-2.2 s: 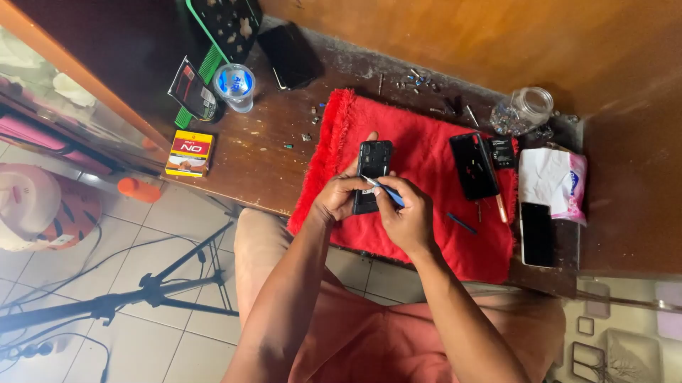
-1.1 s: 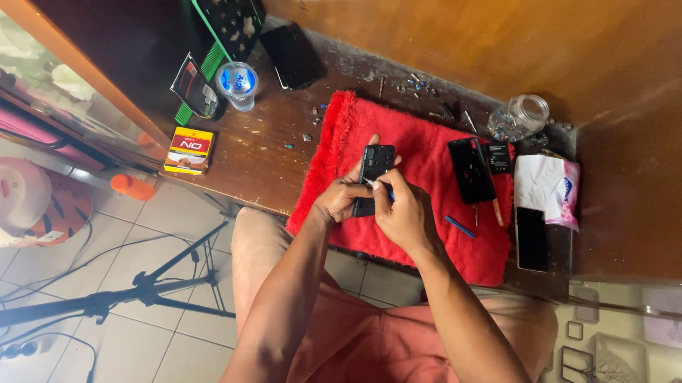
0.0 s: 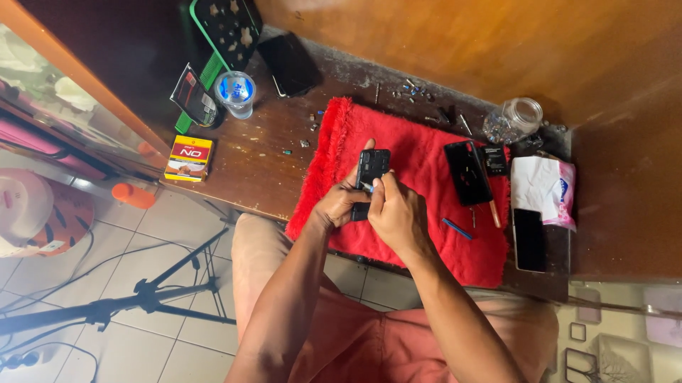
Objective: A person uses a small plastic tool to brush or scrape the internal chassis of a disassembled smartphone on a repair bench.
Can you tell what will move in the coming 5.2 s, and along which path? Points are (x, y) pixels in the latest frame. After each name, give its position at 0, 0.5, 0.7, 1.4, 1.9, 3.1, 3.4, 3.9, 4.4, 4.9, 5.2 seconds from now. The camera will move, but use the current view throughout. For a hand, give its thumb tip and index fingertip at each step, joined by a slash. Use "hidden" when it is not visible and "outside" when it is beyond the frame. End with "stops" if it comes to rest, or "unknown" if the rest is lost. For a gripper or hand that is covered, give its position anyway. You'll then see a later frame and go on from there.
small blue screwdriver: (371, 188) (377, 189) (375, 188) (376, 188) (376, 187) (377, 188) (376, 187) (374, 187) (429, 164) (447, 168) (448, 171)
left hand: (379, 201)/(371, 145) (379, 201)/(369, 145) (377, 199)/(368, 145) (378, 199)/(369, 146) (379, 200)/(373, 150) (378, 190)/(376, 150) (376, 189)/(375, 152) (377, 186)/(375, 152) (375, 183)/(367, 141) (365, 176)/(368, 154) (363, 175)/(369, 154)
right hand: (378, 183)/(378, 184) (368, 190)/(373, 178) (376, 188)/(377, 178) (380, 187)/(379, 180) (372, 189)/(376, 180) (369, 188)/(374, 180) (373, 187)/(373, 178) (378, 186)/(372, 180) (435, 164)/(432, 157) (448, 166)/(448, 156) (433, 182)/(435, 161)

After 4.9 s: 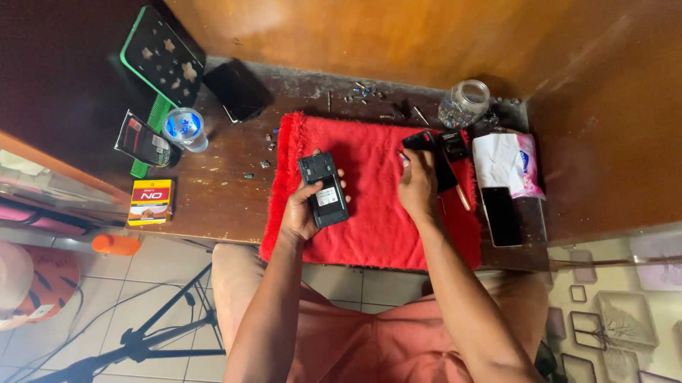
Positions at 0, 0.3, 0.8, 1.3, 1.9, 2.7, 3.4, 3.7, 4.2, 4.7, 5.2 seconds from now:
small blue screwdriver: (406, 162) (407, 164) (409, 167) (380, 188) (365, 199) stops
left hand: (324, 186)/(325, 163) (322, 185)/(325, 163) (273, 173)/(319, 155) (291, 165)/(329, 156) (295, 166)/(333, 158) (310, 168)/(345, 166) stops
right hand: (406, 159)/(404, 150) (397, 177)/(396, 156) (411, 174)/(411, 148) (378, 187)/(371, 182) (352, 197)/(349, 188) (357, 192)/(357, 192) (359, 201)/(354, 198) (356, 201)/(358, 200) stops

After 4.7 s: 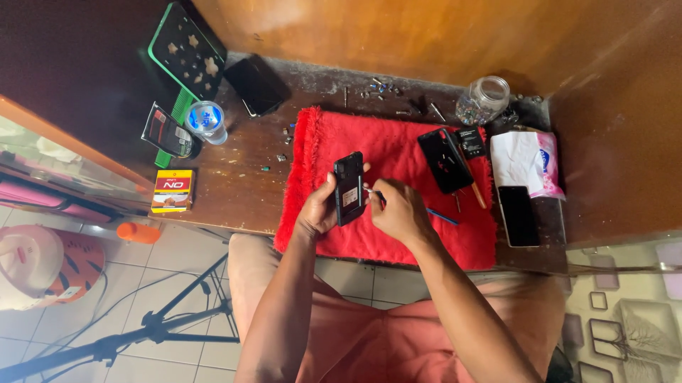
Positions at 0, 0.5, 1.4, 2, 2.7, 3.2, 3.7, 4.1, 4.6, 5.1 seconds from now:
black smartphone chassis: (350, 188) (349, 187) (348, 190) (348, 189) (348, 189) (338, 183) stops
small blue screwdriver: (377, 194) (377, 192) (380, 196) (380, 196) (385, 191) (410, 175) (414, 170) (407, 177) (380, 194) (372, 197)
left hand: (332, 164)/(363, 164) (330, 164)/(362, 164) (332, 173)/(361, 174) (331, 173)/(360, 174) (328, 171)/(359, 172) (308, 164)/(348, 164) (303, 160)/(343, 156) stops
right hand: (373, 195)/(376, 198) (372, 192)/(374, 198) (374, 194)/(372, 199) (372, 198)/(367, 191) (379, 191)/(377, 181) (411, 175)/(408, 159) (416, 180)/(420, 149) (404, 178)/(394, 162) (374, 193)/(364, 181) (369, 196)/(360, 186)

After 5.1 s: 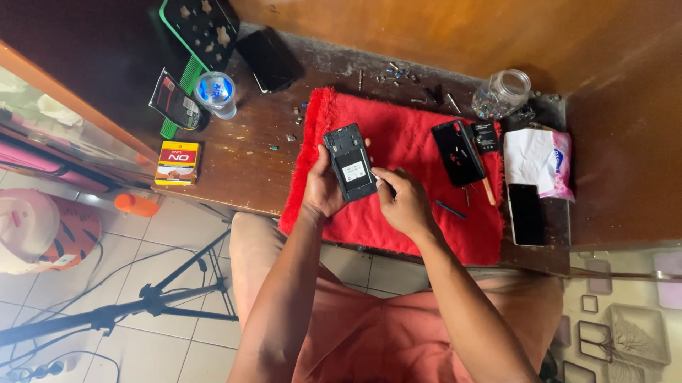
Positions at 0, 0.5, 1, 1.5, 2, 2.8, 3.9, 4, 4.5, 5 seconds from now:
left hand: (320, 143)/(358, 139) (331, 145)/(366, 144) (343, 150)/(372, 150) (343, 150)/(371, 150) (340, 149)/(370, 148) (378, 164)/(369, 163) stops
right hand: (380, 183)/(371, 172) (382, 183)/(374, 175) (386, 179)/(379, 176) (386, 184)/(384, 184) (389, 179)/(388, 185) (378, 187)/(383, 181) (385, 178)/(390, 166) (383, 178)/(391, 169) (392, 174)/(391, 165) (389, 175)/(389, 166)

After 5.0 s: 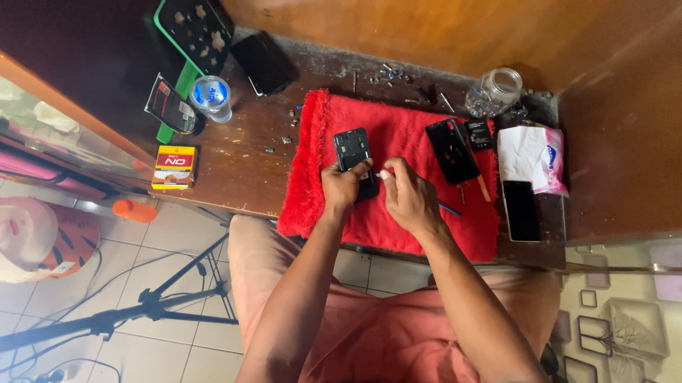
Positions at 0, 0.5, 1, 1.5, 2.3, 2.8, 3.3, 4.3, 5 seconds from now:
small blue screwdriver: (385, 174) (390, 176) (392, 178) (445, 167) (428, 158) (430, 161) (432, 164) (393, 190) (389, 185)
left hand: (374, 160)/(365, 162) (374, 158)/(366, 160) (374, 158)/(366, 161) (375, 156)/(366, 158) (375, 154)/(365, 158) (373, 151)/(364, 155) (366, 149)/(355, 152) (370, 149)/(358, 153) (373, 155)/(364, 160)
right hand: (385, 175)/(386, 166) (383, 176)/(386, 166) (387, 182)/(388, 173) (441, 170)/(450, 166) (424, 161)/(429, 148) (424, 167)/(420, 144) (431, 168)/(429, 159) (386, 187)/(378, 177) (385, 184)/(386, 189)

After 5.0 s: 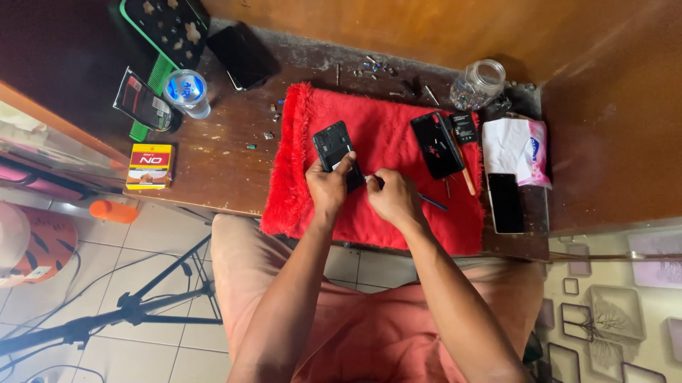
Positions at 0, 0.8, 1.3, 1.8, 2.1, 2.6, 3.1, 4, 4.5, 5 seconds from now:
black smartphone chassis: (338, 157) (339, 157) (339, 157) (338, 158) (338, 157) (338, 158) (338, 158) (336, 158) (322, 161) (322, 155)
small blue screwdriver: (374, 180) (374, 182) (373, 178) (377, 180) (379, 177) (375, 177) (386, 177) (415, 158) (412, 159) (394, 164)
left hand: (356, 150)/(347, 155) (357, 151)/(349, 156) (358, 150)/(349, 157) (357, 151)/(348, 157) (358, 150)/(349, 157) (357, 150)/(347, 156) (357, 149)/(348, 155) (358, 151)/(348, 156) (334, 147)/(325, 150) (332, 136)/(325, 144)
right hand: (369, 179)/(371, 184) (366, 182)/(368, 166) (378, 173)/(377, 169) (364, 179)/(375, 165) (371, 180)/(379, 157) (364, 179)/(368, 166) (382, 175)/(376, 169) (412, 166)/(412, 149) (415, 171)/(415, 141) (383, 168)/(382, 163)

